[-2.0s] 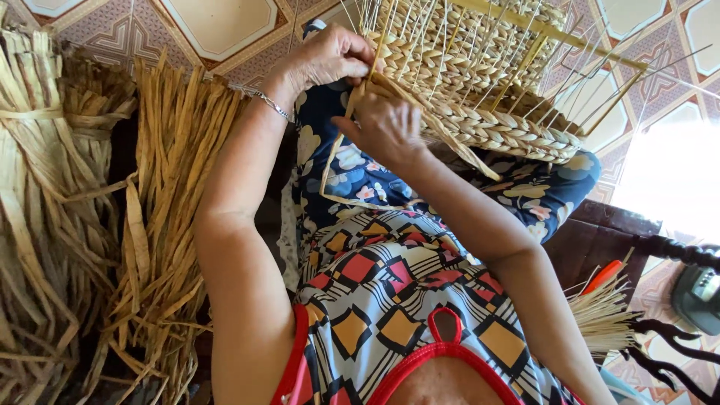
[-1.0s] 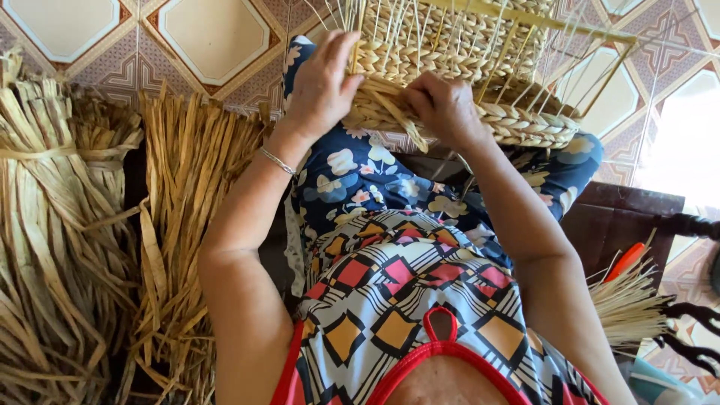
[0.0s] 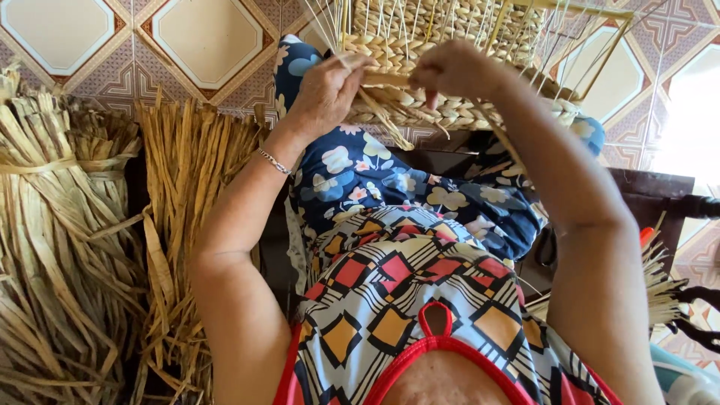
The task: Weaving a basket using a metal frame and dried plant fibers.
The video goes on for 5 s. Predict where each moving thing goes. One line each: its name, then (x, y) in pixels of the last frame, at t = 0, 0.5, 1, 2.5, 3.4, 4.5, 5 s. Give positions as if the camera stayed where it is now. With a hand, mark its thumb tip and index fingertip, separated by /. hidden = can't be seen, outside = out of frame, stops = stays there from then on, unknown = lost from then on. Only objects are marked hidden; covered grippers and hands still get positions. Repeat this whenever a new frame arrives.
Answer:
left hand: (368, 72)/(373, 69) (364, 64)/(359, 56) (381, 60)/(381, 63) (383, 68)/(382, 63) (389, 90)/(404, 73) (400, 70)/(398, 36) (405, 75)/(416, 76)
right hand: (411, 81)/(418, 92) (407, 100)/(425, 101) (373, 126)/(400, 99) (410, 97)/(429, 98) (438, 77)/(439, 83) (439, 93)/(445, 85) (433, 119)/(447, 118)

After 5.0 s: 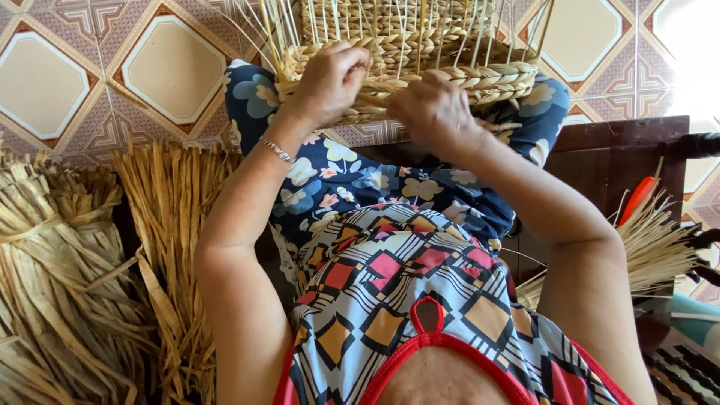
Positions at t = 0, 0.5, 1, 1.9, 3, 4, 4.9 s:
left hand: (356, 71)/(366, 70) (384, 101)/(366, 91) (361, 79)/(362, 83) (378, 64)/(381, 66) (379, 78)/(375, 74) (383, 79)/(399, 73) (386, 75)/(383, 72)
right hand: (390, 109)/(404, 105) (404, 64)/(409, 75) (386, 71)/(406, 68) (411, 109)/(423, 95) (399, 67)/(424, 63) (439, 64)/(445, 74) (413, 69)/(435, 60)

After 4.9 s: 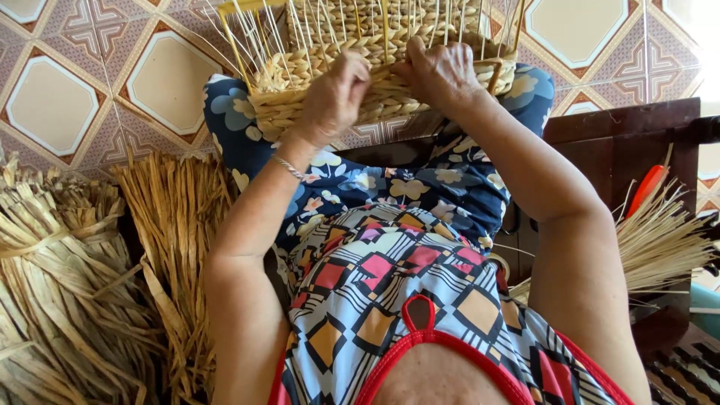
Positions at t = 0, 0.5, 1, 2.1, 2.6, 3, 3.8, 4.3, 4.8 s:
woven basket on yellow metal frame: (377, 54) (370, 61) (369, 71) (365, 65) (353, 75) (352, 66) (370, 65) (370, 65) (377, 64)
long dried fiber strands: hidden hidden hidden hidden hidden hidden (202, 142) (340, 130) (531, 145)
left hand: (370, 77)/(366, 74) (350, 64)/(341, 60) (357, 69)/(334, 33) (360, 87)/(364, 86) (370, 64)/(360, 63) (229, 92)/(233, 98) (195, 151)/(192, 153) (309, 131)/(305, 127) (369, 92)/(369, 87)
right hand: (398, 67)/(420, 57) (451, 94)/(476, 97) (411, 114)/(418, 90) (382, 52)/(373, 40) (402, 79)/(399, 70) (419, 82)/(418, 70) (467, 36)/(497, 15) (438, 70)/(419, 78) unknown

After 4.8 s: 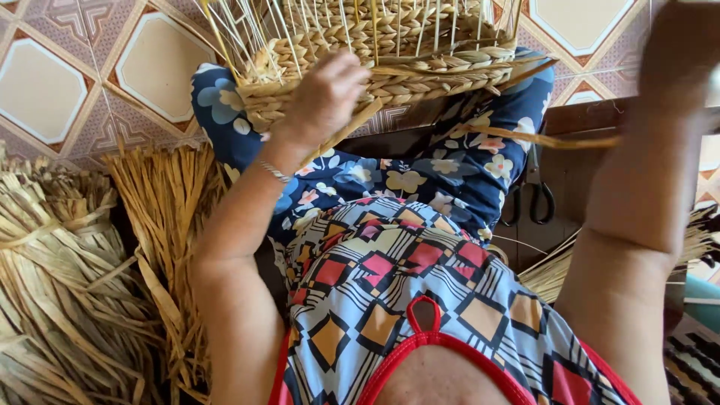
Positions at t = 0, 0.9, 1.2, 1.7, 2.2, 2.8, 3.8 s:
long dried fiber strands: (529, 138) (530, 52) (529, 49) (533, 57) (504, 66) (473, 77) (491, 67)
left hand: (363, 83)/(362, 79) (374, 63)/(386, 53) (375, 53)/(388, 41) (407, 68)/(406, 56) (406, 54)/(404, 43) (402, 37)/(398, 6) (406, 35)/(404, 38)

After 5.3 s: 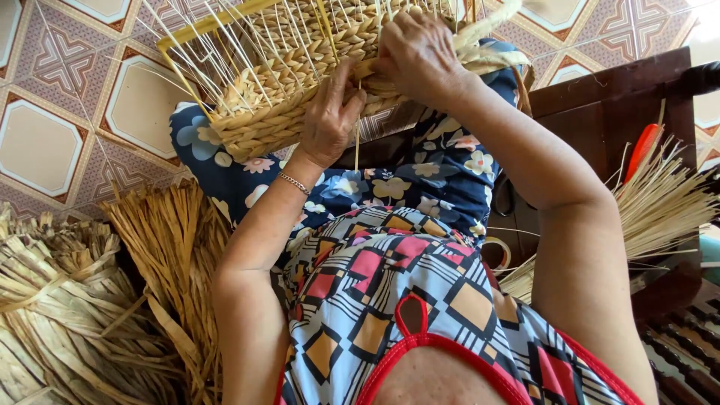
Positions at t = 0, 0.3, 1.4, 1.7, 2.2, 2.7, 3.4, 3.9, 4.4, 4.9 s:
long dried fiber strands: (470, 54) (463, 51) (419, 57) (411, 67) (431, 71) (417, 72) (447, 72) (434, 62) (414, 59) (421, 45)
left hand: (360, 94)/(349, 59) (361, 94)/(355, 95) (365, 52)/(376, 46) (362, 66)/(376, 48) (399, 84)/(377, 77) (379, 79)/(375, 84) (379, 31)/outside (380, 41)/(382, 43) (402, 83)/(392, 73) (392, 54)/(394, 34)
right hand: (376, 64)/(390, 53) (381, 48)/(383, 49) (417, 71)/(419, 62) (417, 77)/(419, 64) (411, 42)/(413, 43) (392, 52)/(417, 37) (492, 54)/(515, 44) (435, 83)/(445, 61) (411, 21)/(428, 26) (416, 44)/(433, 27)

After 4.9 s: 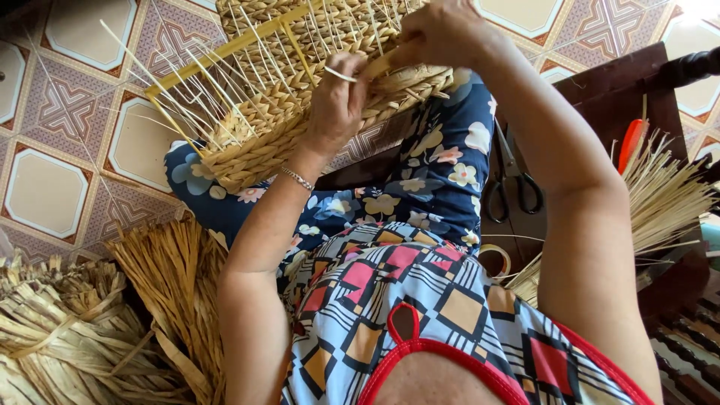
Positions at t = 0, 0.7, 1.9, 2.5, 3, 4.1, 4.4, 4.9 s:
woven basket on yellow metal frame: (302, 85) (302, 88) (291, 86) (291, 86) (292, 88) (298, 101) (296, 105) (304, 102)
long dried fiber strands: (394, 62) (399, 84) (394, 71) (405, 65) (409, 76) (474, 100) (443, 102) (447, 87)
left hand: (366, 73)/(367, 54) (367, 57)/(362, 53) (377, 89)/(383, 59) (375, 65)/(373, 61) (374, 63)/(369, 65) (374, 87)/(369, 51) (368, 83)/(374, 89) (396, 119)/(407, 94)
right hand: (389, 62)/(405, 44) (401, 80)/(422, 74) (404, 64)/(407, 60) (393, 64)/(407, 54) (410, 62)/(434, 58) unknown

